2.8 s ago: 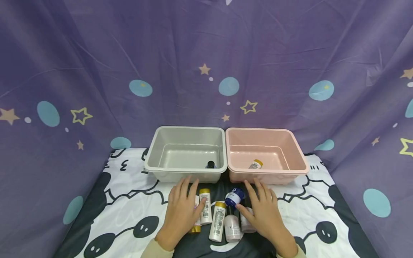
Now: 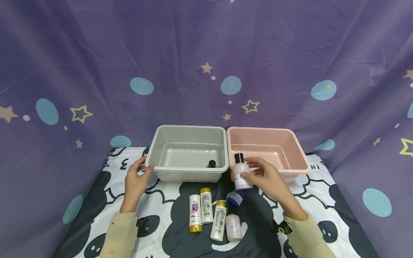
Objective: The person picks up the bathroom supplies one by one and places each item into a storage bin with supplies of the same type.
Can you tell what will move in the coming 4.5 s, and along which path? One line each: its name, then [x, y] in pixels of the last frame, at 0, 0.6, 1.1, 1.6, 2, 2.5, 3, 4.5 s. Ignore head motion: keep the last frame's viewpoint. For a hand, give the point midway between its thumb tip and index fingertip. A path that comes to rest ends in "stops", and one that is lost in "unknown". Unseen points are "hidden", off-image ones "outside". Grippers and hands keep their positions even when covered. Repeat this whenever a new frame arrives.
pale pink bottle with black cap: [241, 173] [214, 134] [198, 130] [197, 133] [195, 137] [192, 152] stops
right hand: [238, 167] [211, 130] [193, 127] [192, 131] [193, 131] [195, 127] [213, 141] [239, 189]

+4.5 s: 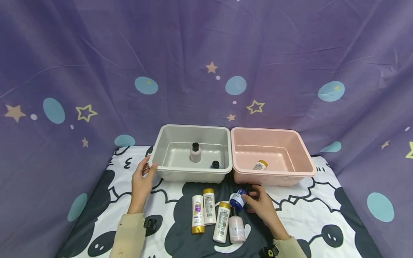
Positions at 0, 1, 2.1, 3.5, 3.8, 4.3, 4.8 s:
blue bottle with black cap: [238, 199] [241, 199] [242, 188] [207, 129] [201, 129] [200, 136] [194, 142]
right hand: [242, 190] [241, 190] [242, 181] [204, 122] [197, 122] [194, 129] [198, 125]

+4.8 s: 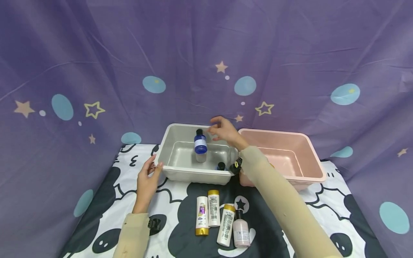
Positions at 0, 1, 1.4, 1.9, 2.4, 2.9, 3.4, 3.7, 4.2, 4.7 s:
blue bottle with black cap: [200, 143] [218, 159] stops
pale pink bottle with black cap: [241, 231] [241, 231] [241, 231] [241, 231] [241, 230] [241, 230] [241, 229] [241, 224] [242, 202] [238, 166]
right hand: [204, 126] [235, 155] [245, 184] [241, 206] [235, 217] [234, 218] [235, 217] [236, 212] [239, 191] [235, 156]

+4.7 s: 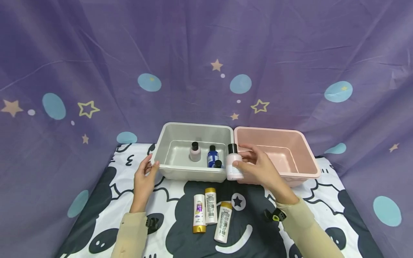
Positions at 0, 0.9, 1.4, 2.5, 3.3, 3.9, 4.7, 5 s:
pale pink bottle with black cap: [234, 163] [213, 126] [206, 133] [187, 156] stops
left hand: [150, 158] [150, 157] [150, 158] [150, 158] [149, 158] [149, 158] [159, 177] [173, 186]
right hand: [231, 154] [210, 120] [202, 125] [208, 121] [226, 133] [239, 156] [259, 176] [271, 175]

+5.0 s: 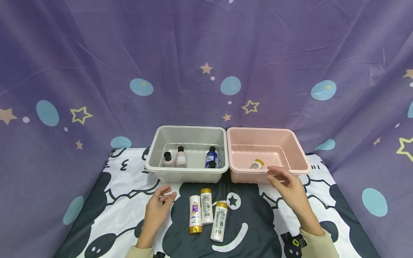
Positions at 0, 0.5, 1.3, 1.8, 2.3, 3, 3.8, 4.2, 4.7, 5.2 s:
white gold-capped bottle with purple label: [195, 214] [195, 214] [195, 214] [195, 214] [196, 213] [196, 213] [203, 206] [213, 194] [230, 167] [247, 144]
left hand: [168, 188] [180, 197] [185, 203] [188, 205] [189, 205] [191, 203] [197, 195] [208, 183] [225, 157] [243, 135]
right hand: [263, 172] [285, 168] [305, 165] stops

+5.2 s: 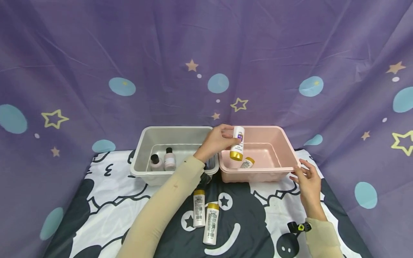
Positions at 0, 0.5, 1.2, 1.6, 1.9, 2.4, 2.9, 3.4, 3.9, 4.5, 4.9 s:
white gold-capped bottle with purple label: [237, 143] [247, 139] [243, 141] [236, 161] stops
left hand: [233, 134] [242, 132] [239, 136] [239, 134] [241, 132] [222, 139] [202, 172] [192, 195] [192, 203] [194, 203] [195, 202]

